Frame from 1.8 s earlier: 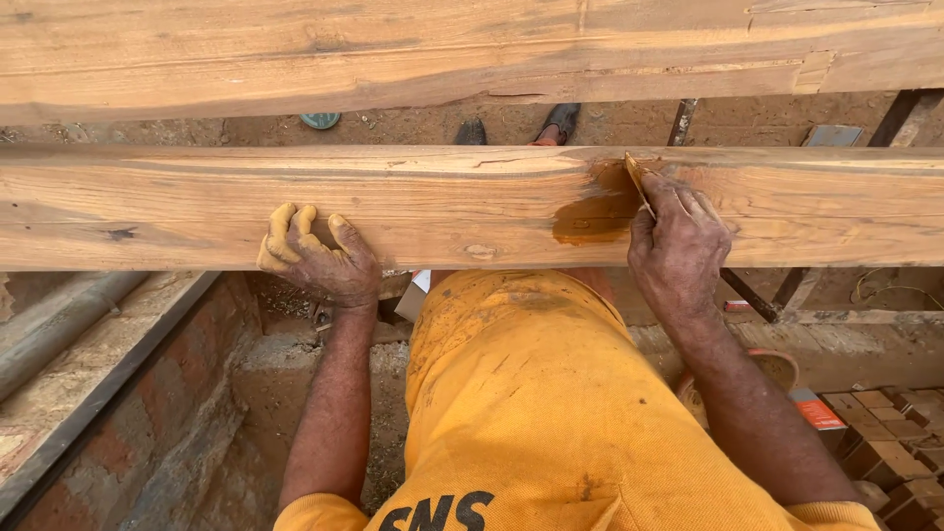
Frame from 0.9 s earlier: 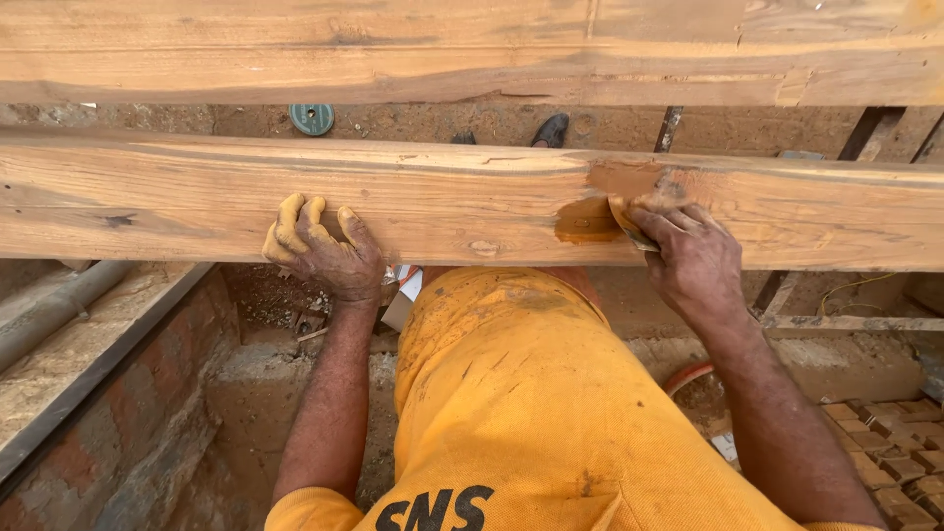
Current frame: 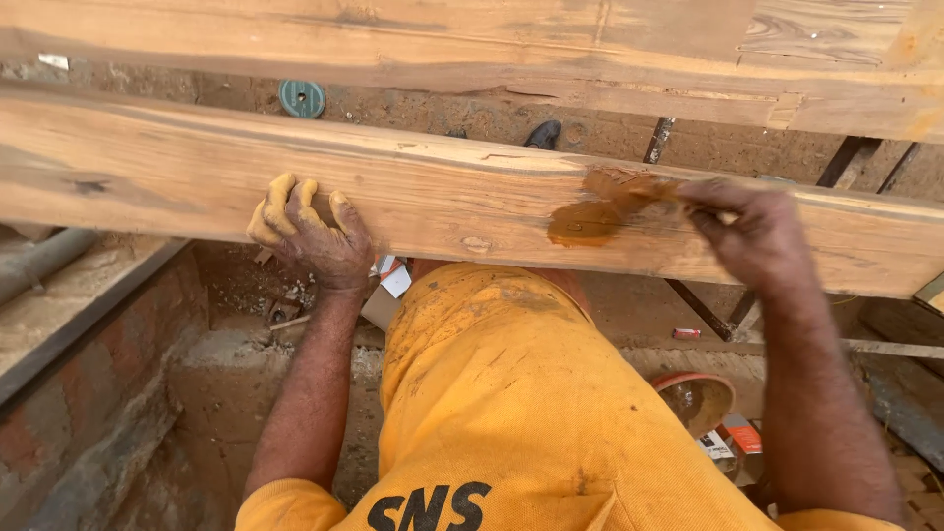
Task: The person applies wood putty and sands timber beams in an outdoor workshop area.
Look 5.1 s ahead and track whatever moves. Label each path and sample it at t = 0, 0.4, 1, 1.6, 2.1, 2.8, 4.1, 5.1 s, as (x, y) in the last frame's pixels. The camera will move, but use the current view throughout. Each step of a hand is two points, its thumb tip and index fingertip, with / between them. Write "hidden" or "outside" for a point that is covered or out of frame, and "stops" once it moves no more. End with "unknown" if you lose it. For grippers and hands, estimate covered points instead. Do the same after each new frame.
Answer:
flat metal putty scraper: (681, 196) (632, 155) (687, 207) (643, 196) (707, 207) (654, 230) (634, 415) (573, 406)
left hand: (339, 196)/(314, 185) (339, 199)/(318, 190) (344, 194)/(319, 182) (353, 194)/(327, 181) (351, 194)/(327, 182) (337, 216)/(302, 204) (440, 415)/(440, 413) (422, 445)/(427, 444)
right hand: (681, 215)/(672, 196) (660, 155)/(639, 148) (691, 218)/(692, 199) (651, 218)/(655, 188) (695, 222)/(698, 203) (676, 246)/(671, 221) (634, 426)/(625, 402) (573, 410)/(563, 391)

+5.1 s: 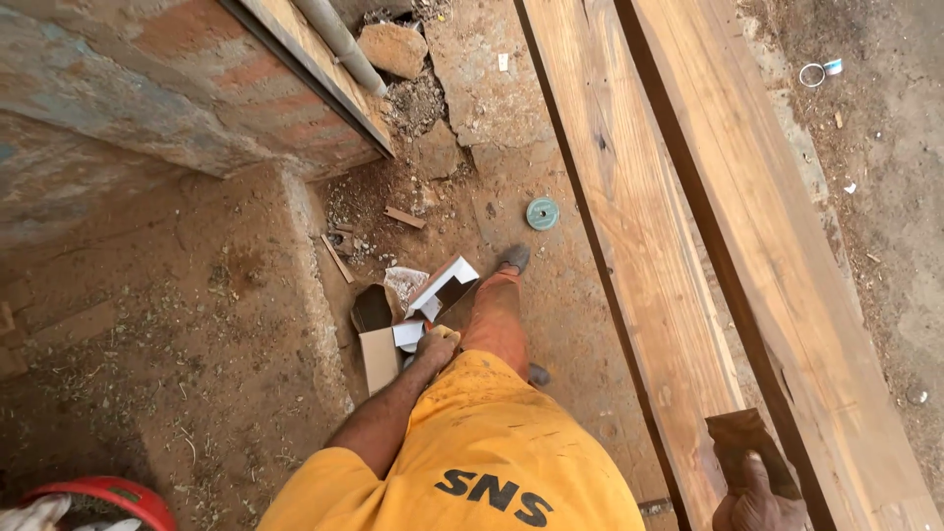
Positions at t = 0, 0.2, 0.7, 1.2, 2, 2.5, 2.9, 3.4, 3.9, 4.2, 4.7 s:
flat metal putty scraper: (751, 450) (748, 395) (760, 124) (718, 10) outside (689, 7) (646, 108) (628, 118) (626, 111) (638, 131) (639, 135)
left hand: (459, 335)/(453, 340) (456, 316)/(451, 317) (476, 118)/(477, 121) (458, 119)/(457, 125) outside outside outside outside outside outside outside
right hand: (753, 451)/(757, 433) (747, 402)/(757, 385) (756, 135)/(774, 118) (719, 11)/(719, 2) outside outside/(702, 16) (635, 108)/(651, 113) (615, 123)/(633, 118) (619, 115)/(629, 120) (612, 122)/(639, 126) (629, 135)/(638, 144)

